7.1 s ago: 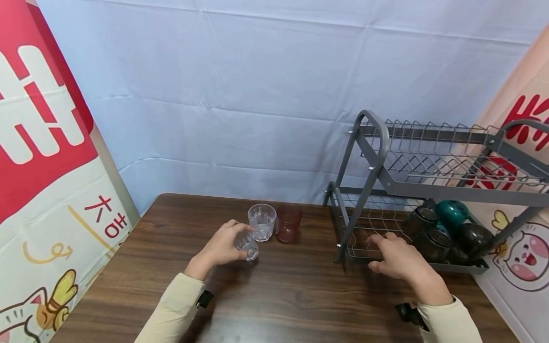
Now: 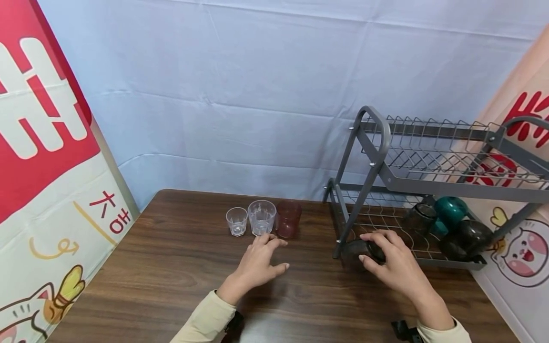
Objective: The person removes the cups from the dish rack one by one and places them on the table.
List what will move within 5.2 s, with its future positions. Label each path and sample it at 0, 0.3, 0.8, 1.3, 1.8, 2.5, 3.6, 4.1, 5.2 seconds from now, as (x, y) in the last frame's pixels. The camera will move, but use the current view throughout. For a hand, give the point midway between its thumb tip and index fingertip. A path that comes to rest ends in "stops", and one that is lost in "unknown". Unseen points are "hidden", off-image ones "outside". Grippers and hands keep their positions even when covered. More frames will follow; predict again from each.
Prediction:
short smoky gray glass: (361, 253) (354, 252) (344, 255) (329, 257) (319, 258) (311, 261) (261, 254) (246, 249) (224, 237)
left hand: (293, 254) (298, 253) (303, 256) (306, 254) (307, 255) (305, 260) (267, 253) (254, 249) (235, 236)
right hand: (367, 247) (362, 247) (353, 247) (344, 249) (336, 250) (332, 253) (356, 264) (367, 254) (391, 245)

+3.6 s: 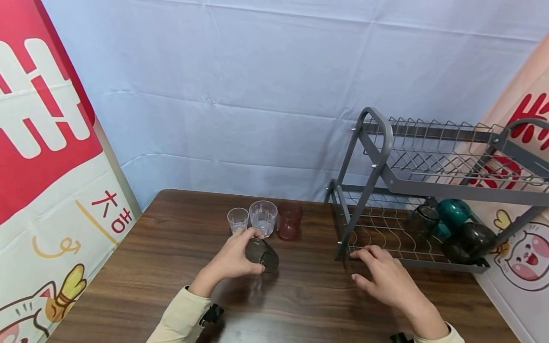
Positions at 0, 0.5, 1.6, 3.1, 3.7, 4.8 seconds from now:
short smoky gray glass: (262, 254) (247, 250) (225, 237) (215, 223) (214, 219) (218, 219)
left hand: (268, 254) (255, 249) (236, 237) (227, 220) (226, 214) (229, 213)
right hand: (358, 266) (369, 256) (393, 247) (415, 230) (425, 221) (425, 210)

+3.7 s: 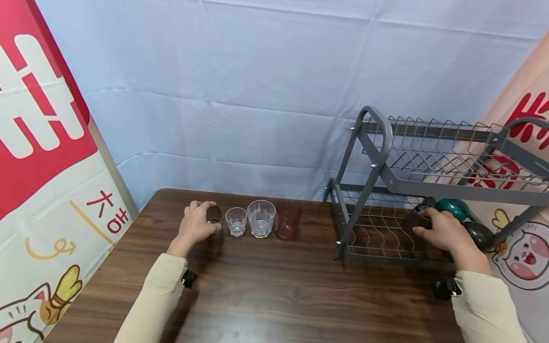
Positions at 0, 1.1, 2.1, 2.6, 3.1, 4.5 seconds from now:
short smoky gray glass: (416, 222) (417, 219) (419, 216) (418, 220) (408, 227) (386, 247)
left hand: (224, 214) (227, 213) (227, 212) (228, 218) (233, 224) (259, 242)
right hand: (424, 221) (424, 210) (428, 210) (424, 216) (413, 222) (392, 240)

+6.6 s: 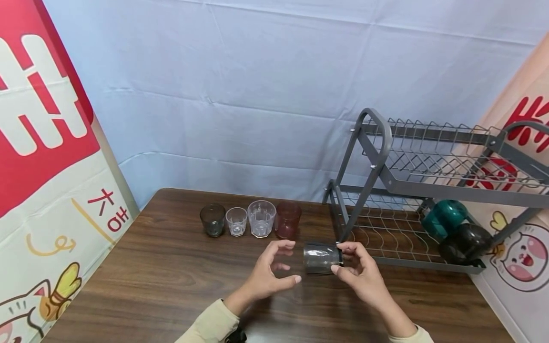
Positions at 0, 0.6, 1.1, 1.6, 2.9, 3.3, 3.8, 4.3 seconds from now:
short smoky gray glass: (322, 258) (313, 266) (301, 259) (292, 250) (289, 241) stops
left hand: (303, 261) (306, 265) (302, 258) (298, 246) (301, 236) stops
right hand: (341, 257) (333, 263) (337, 262) (348, 267) (402, 245) (422, 239) (443, 231) (459, 227)

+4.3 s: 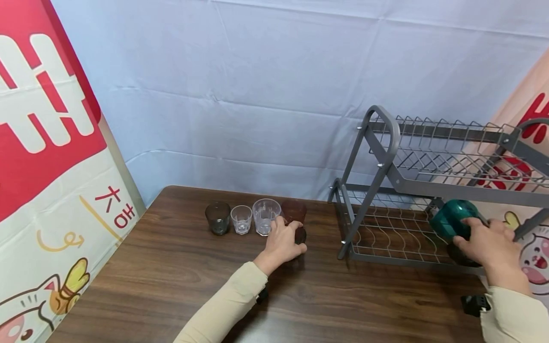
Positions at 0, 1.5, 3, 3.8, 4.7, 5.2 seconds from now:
tall dark tumbler: (468, 248) (469, 245) (441, 251) (414, 252) (385, 256) (365, 261)
left hand: (309, 234) (308, 232) (312, 241) (318, 245) (325, 253) (331, 256)
right hand: (469, 228) (480, 229) (453, 241) (431, 246) (408, 251) (391, 256)

